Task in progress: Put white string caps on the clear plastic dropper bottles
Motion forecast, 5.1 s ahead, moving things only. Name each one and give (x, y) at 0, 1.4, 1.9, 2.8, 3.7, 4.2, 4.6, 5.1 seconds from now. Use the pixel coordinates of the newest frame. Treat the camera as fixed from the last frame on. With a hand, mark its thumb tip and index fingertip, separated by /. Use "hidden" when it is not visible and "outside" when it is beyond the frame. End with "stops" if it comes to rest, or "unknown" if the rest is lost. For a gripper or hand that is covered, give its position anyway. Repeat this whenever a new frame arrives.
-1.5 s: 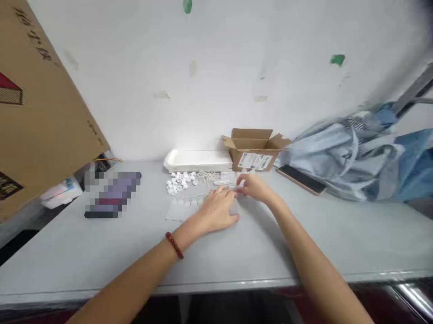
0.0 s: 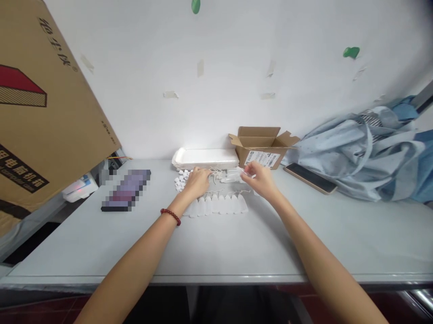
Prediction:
clear plastic dropper bottle: (235, 173) (220, 179) (223, 179) (222, 175) (252, 196) (252, 199) (248, 200) (242, 208)
white string cap: (210, 174) (215, 174) (223, 174) (225, 172) hidden hidden (243, 190) (246, 193)
left hand: (205, 178)/(214, 174) (213, 176)/(217, 165) (221, 182)/(227, 175) (225, 183)/(231, 175) (253, 211)/(252, 196) (250, 211)/(252, 197) (250, 206)/(243, 192) (196, 176)/(201, 176)
right hand: (243, 176)/(248, 174) (224, 182)/(225, 174) (224, 180)/(224, 172) (228, 175)/(229, 172) (253, 198)/(254, 202) (253, 199)/(253, 202) (251, 194)/(255, 199) (250, 177)/(244, 175)

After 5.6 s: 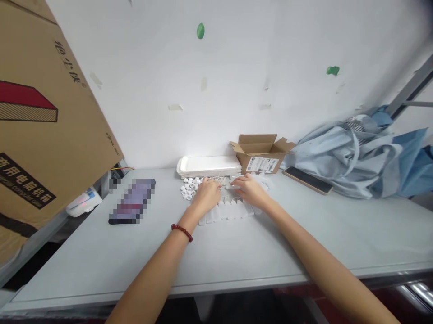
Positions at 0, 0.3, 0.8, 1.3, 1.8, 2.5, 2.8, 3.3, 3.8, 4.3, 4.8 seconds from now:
white string cap: hidden hidden (218, 177) (220, 178) (224, 177) (222, 180) (223, 180) (225, 179) (225, 178) (229, 181) (231, 181)
left hand: (217, 189)/(224, 189) (218, 188)/(227, 186) (214, 180)/(221, 179) (220, 176)/(220, 172) (226, 179)/(226, 178) (224, 181)/(228, 180) (224, 180)/(226, 179) (227, 179)/(225, 181) (229, 181)/(230, 182) (232, 182)/(233, 186) (236, 184)/(238, 184)
right hand: (237, 189)/(231, 186) (238, 190)/(231, 186) (243, 182)/(238, 176) (237, 187)/(231, 181) (232, 188)/(227, 180) (232, 189)/(225, 183) (233, 188)/(225, 182) (234, 189)/(227, 178) stops

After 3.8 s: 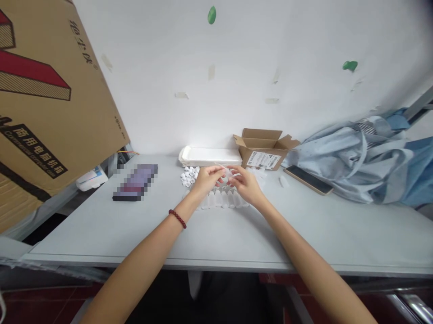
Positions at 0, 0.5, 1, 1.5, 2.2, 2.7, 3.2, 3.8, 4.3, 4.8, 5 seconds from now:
clear plastic dropper bottle: (227, 175) (230, 176) (231, 175) (232, 174) (250, 181) (259, 196) (256, 202) stops
clear plastic dropper bottle: (283, 182) (283, 182) (283, 182) (283, 182) hidden hidden (282, 173) (264, 170) (238, 175) stops
white string cap: (223, 169) (227, 173) (229, 172) (229, 170) hidden hidden (253, 191) (253, 191) hidden hidden hidden
left hand: (227, 172)/(228, 173) (230, 173)/(231, 177) (232, 174)/(235, 175) (231, 179)/(232, 167) (252, 193)/(254, 178) (260, 205)/(258, 195) (213, 170)/(215, 169) (208, 177)/(217, 175) (207, 177)/(216, 175) (204, 173)/(213, 171) (201, 173)/(210, 168)
right hand: (231, 180)/(226, 170) (232, 180)/(229, 171) (230, 181)/(227, 169) (233, 179)/(232, 173) (250, 182)/(252, 188) (259, 195)/(263, 200) (277, 177)/(280, 174) (265, 175)/(265, 172) (245, 180)/(242, 177) stops

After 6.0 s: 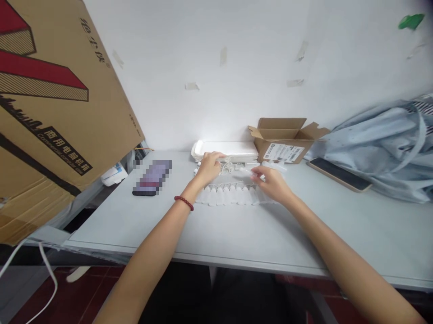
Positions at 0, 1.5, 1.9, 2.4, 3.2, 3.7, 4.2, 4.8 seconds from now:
white string cap: (223, 160) (230, 160) (236, 162) (237, 163) (238, 168) (238, 173) (236, 170) (240, 169)
left hand: (217, 164)/(228, 158) (230, 160)/(230, 159) (235, 159)/(234, 157) (239, 167)/(240, 163) (239, 170)/(240, 173) (241, 169)/(242, 173) (239, 170)/(238, 170) (244, 169)/(243, 171)

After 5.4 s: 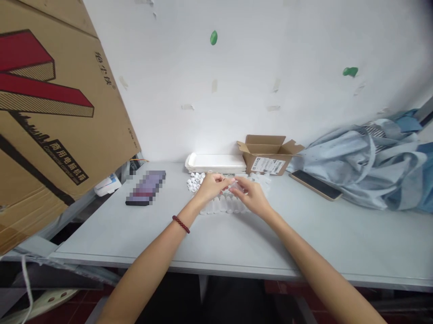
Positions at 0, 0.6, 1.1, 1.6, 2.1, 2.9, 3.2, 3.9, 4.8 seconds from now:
clear plastic dropper bottle: (232, 184) (228, 195) (237, 187) (237, 188) (240, 185) (244, 182) (229, 194) (198, 233) (192, 227)
white string cap: (229, 181) (226, 187) (236, 178) (235, 178) (239, 175) (243, 172) (228, 186) hidden (192, 217)
left hand: (234, 179)/(229, 186) (203, 219)/(199, 188) (207, 219)/(205, 186) (214, 220)/(212, 189) (221, 218)/(219, 189) (251, 217)/(239, 195) (229, 216)/(223, 188) (198, 242)/(202, 219) (190, 236)/(194, 215)
right hand: (231, 188)/(229, 182) (225, 190)/(222, 191) (236, 180)/(233, 183) (236, 180)/(233, 182) (238, 179)/(236, 181) (243, 175)/(240, 177) (227, 187)/(225, 191) (194, 228)/(198, 227) (194, 231)/(192, 226)

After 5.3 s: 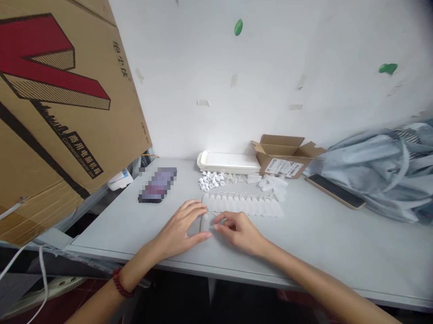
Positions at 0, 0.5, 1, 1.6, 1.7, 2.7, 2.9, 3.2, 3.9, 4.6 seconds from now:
clear plastic dropper bottle: hidden hidden (251, 183) (251, 177) (252, 177) (238, 179) (237, 180) (238, 180) (236, 180) (235, 182)
white string cap: hidden hidden hidden hidden (221, 174) (231, 173) (229, 174) (230, 176) stops
left hand: (209, 234)/(210, 212) (218, 174)/(223, 176) (218, 175)/(226, 175) (216, 175)/(226, 172) (216, 177)/(226, 173) (228, 178)/(229, 173) (227, 177)/(227, 173) (226, 176)/(227, 172) (227, 176)/(227, 173) (228, 178)/(230, 176)
right hand: (215, 226)/(214, 226) (261, 179)/(259, 183) (256, 183)/(249, 182) (258, 178)/(248, 172) (258, 177)/(249, 170) (241, 177)/(243, 180) (241, 178)/(244, 179) (242, 177)/(245, 179) (241, 180)/(243, 181) (240, 182)/(243, 184)

